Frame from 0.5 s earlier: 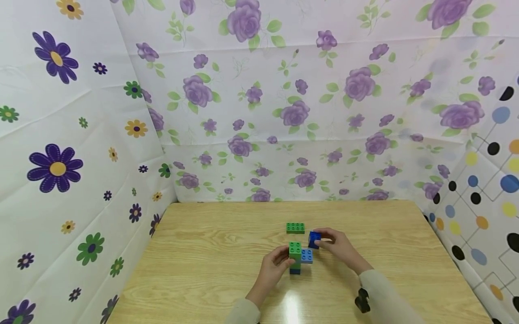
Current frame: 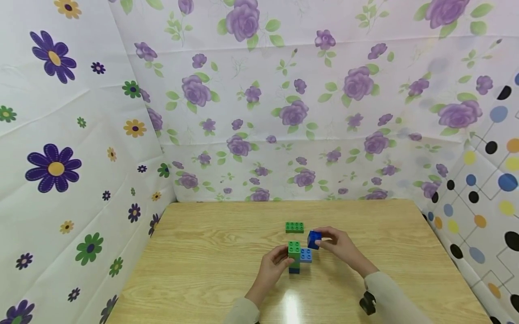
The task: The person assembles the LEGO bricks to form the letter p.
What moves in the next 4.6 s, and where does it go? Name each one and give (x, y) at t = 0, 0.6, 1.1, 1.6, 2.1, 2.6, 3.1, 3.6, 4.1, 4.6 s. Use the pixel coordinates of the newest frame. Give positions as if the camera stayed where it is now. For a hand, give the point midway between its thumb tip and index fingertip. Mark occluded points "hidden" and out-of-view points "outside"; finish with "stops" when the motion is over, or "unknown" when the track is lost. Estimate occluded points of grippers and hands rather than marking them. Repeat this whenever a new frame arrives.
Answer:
dark blue square brick: (314, 239) (315, 241) (315, 248) stops
right hand: (311, 233) (312, 235) (311, 240) (311, 243) (310, 244) (307, 245) (307, 244) (307, 244) (308, 236) (304, 222)

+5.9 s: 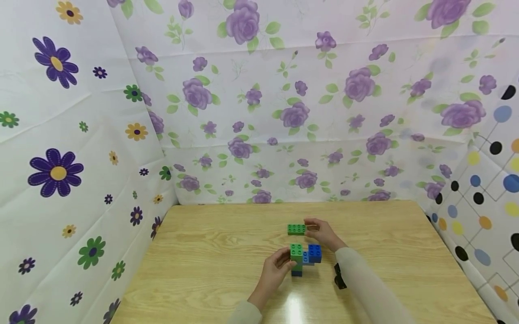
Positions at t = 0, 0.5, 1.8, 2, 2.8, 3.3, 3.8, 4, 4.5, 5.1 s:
flat green rectangular brick: (297, 229) (295, 229) (302, 224) (301, 223) (301, 229) (302, 238) (302, 243) stops
right hand: (301, 224) (299, 227) (305, 222) (305, 222) (306, 226) (307, 235) (307, 241) (308, 242) (307, 244) (300, 243)

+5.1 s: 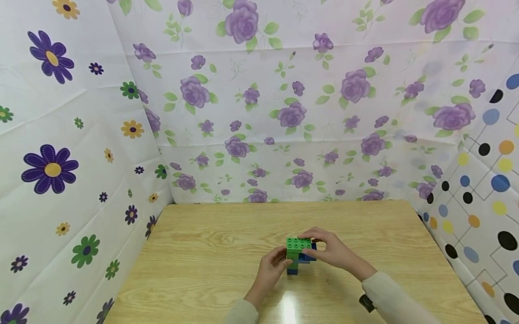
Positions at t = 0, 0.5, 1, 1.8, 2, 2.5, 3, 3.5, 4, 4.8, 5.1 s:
dark blue square brick: (312, 254) (312, 254) (312, 254) (312, 254) (312, 254) (312, 254) (311, 253) (308, 247) (306, 244) (302, 242) (302, 241)
flat green rectangular brick: (298, 244) (298, 245) (299, 245) (298, 245) (298, 245) (298, 245) (299, 244) (296, 236) (295, 230) (291, 230) (291, 230)
left hand: (288, 251) (287, 251) (288, 251) (287, 251) (287, 252) (286, 252) (284, 250) (283, 246) (281, 244) stops
right hand: (296, 241) (296, 243) (296, 242) (305, 233) (312, 236) (311, 247) (310, 246) (309, 239) (307, 236) (303, 236) (302, 237)

